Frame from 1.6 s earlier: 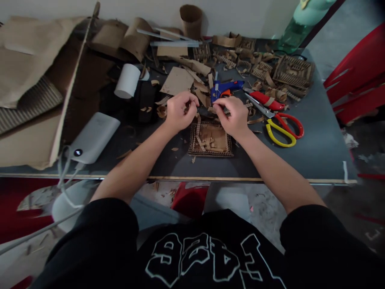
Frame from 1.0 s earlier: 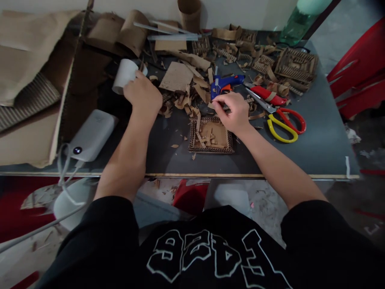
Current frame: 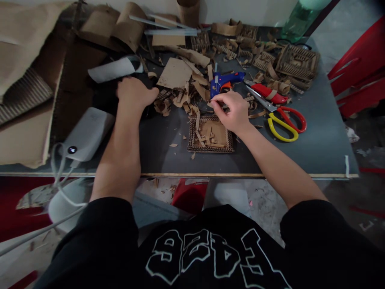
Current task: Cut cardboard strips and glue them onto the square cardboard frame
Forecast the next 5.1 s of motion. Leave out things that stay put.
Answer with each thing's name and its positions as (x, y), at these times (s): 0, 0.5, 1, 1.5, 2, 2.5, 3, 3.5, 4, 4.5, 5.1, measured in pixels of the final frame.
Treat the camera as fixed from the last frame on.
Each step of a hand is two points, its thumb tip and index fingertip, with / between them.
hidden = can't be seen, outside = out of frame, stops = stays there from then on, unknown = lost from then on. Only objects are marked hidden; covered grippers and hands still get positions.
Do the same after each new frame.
left hand: (159, 93)/(140, 85) (166, 85)/(140, 56) (210, 102)/(214, 100) (205, 100)/(210, 101) (210, 104)/(215, 103) (207, 101)/(209, 100) (206, 101)/(208, 101) (209, 108)/(210, 102) (208, 111)/(207, 106) (207, 113)/(210, 100) (213, 114)/(214, 106)
right hand: (212, 102)/(208, 103) (213, 101)/(209, 102) (214, 101)/(211, 103) (210, 104)/(207, 101) (215, 100)/(211, 100) (210, 105)/(208, 100) (210, 104)/(206, 102) (212, 105)/(209, 108) (206, 109)/(205, 110) (208, 105)/(207, 105) (211, 108)/(207, 108)

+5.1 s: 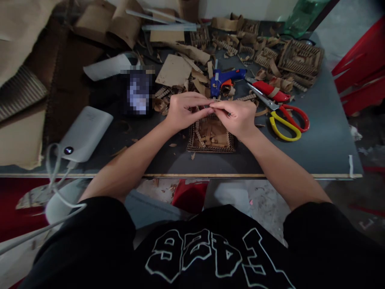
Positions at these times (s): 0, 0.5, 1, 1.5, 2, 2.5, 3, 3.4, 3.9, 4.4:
tiny cardboard piece: (212, 106) (212, 107) (212, 109) (211, 106) (214, 103) (216, 103) (213, 108) (214, 103) (211, 97) (209, 99)
left hand: (214, 113)/(214, 104) (213, 115)/(212, 109) (214, 117)/(214, 112) (213, 114)/(214, 108) (216, 109)/(218, 108) (216, 107)/(219, 108) (214, 119)/(214, 111) (215, 112)/(217, 95) (209, 99)/(213, 95) (207, 102)/(207, 96)
right hand: (212, 107)/(208, 106) (212, 110)/(208, 107) (212, 111)/(208, 108) (213, 110)/(207, 105) (215, 111)/(210, 103) (217, 111)/(212, 102) (214, 109)/(207, 108) (214, 103)/(211, 103) (213, 105)/(208, 99) (209, 107)/(204, 99)

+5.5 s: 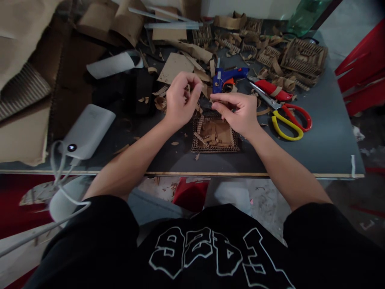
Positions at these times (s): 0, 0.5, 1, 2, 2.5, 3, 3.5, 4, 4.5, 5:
left hand: (200, 88)/(200, 86) (199, 88)/(198, 103) (203, 96)/(203, 103) (214, 106)/(217, 100) (216, 104)/(215, 101) (212, 98)/(212, 98) (211, 102)/(213, 92) (211, 105)/(212, 99) (209, 104)/(210, 99) (197, 93)/(200, 97)

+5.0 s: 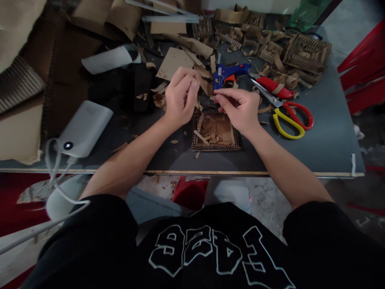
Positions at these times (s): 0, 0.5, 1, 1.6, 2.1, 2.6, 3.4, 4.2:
left hand: (197, 89)/(201, 94) (211, 96)/(215, 93) (211, 95)/(216, 94) (211, 94)/(214, 92) (210, 93)/(212, 90) (211, 94)/(209, 95) (213, 100)/(212, 97) (214, 96)/(212, 97)

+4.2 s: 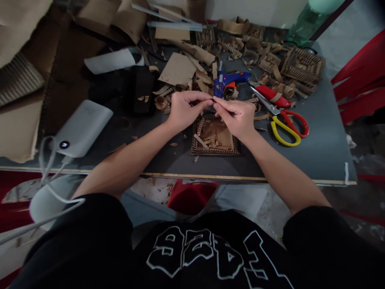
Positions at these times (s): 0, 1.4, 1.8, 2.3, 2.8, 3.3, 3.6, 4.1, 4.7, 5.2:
scissors with red and yellow handles: (279, 116) (279, 116) (279, 116) (288, 119) (277, 98) (246, 116) (246, 117) (245, 121) (271, 113) (277, 114)
tiny cardboard piece: (213, 100) (210, 98) (213, 97) (212, 101) (210, 97) (209, 99) (209, 99) (211, 103) (208, 97) (207, 94)
left hand: (214, 103)/(212, 103) (211, 97)/(210, 99) (209, 100)/(212, 97) (210, 102)/(214, 102) (207, 99)/(209, 99) (207, 100)/(209, 100) (207, 101)/(209, 98) (212, 104)/(210, 105) (211, 98)/(207, 100) (207, 94)/(204, 97)
right hand: (214, 106)/(207, 102) (245, 94)/(247, 93) (280, 131)/(282, 122) (276, 126)/(287, 128) (255, 118)/(274, 111) (237, 127)/(253, 125) (237, 128)/(250, 124) (240, 128)/(246, 128) (257, 120)/(277, 125) (272, 115)/(282, 110)

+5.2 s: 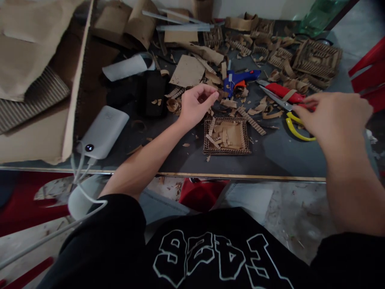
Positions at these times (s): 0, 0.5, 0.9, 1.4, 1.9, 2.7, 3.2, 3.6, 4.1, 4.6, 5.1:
tiny cardboard piece: (218, 93) (219, 96) (219, 96) (220, 97) (220, 104) (226, 102) (230, 100) (229, 101) (228, 100) (225, 101) (225, 101)
left hand: (220, 94)/(215, 96) (222, 95)/(217, 97) (221, 95)/(219, 96) (221, 98)/(221, 97) (223, 104)/(221, 103) (223, 108)/(231, 97) (220, 109)/(234, 99) (220, 112)/(232, 99) (224, 110)/(230, 98) (224, 108)/(225, 100) (223, 109)/(227, 101)
right hand: (285, 111)/(296, 106) (258, 93)/(265, 81) (216, 103)/(214, 98) (221, 101)/(218, 100) (217, 108)/(221, 106) (224, 100)/(221, 106) (223, 101)/(223, 111) (221, 103)/(221, 110) (227, 102)/(223, 113) (227, 96)/(225, 109) (223, 104)/(223, 110)

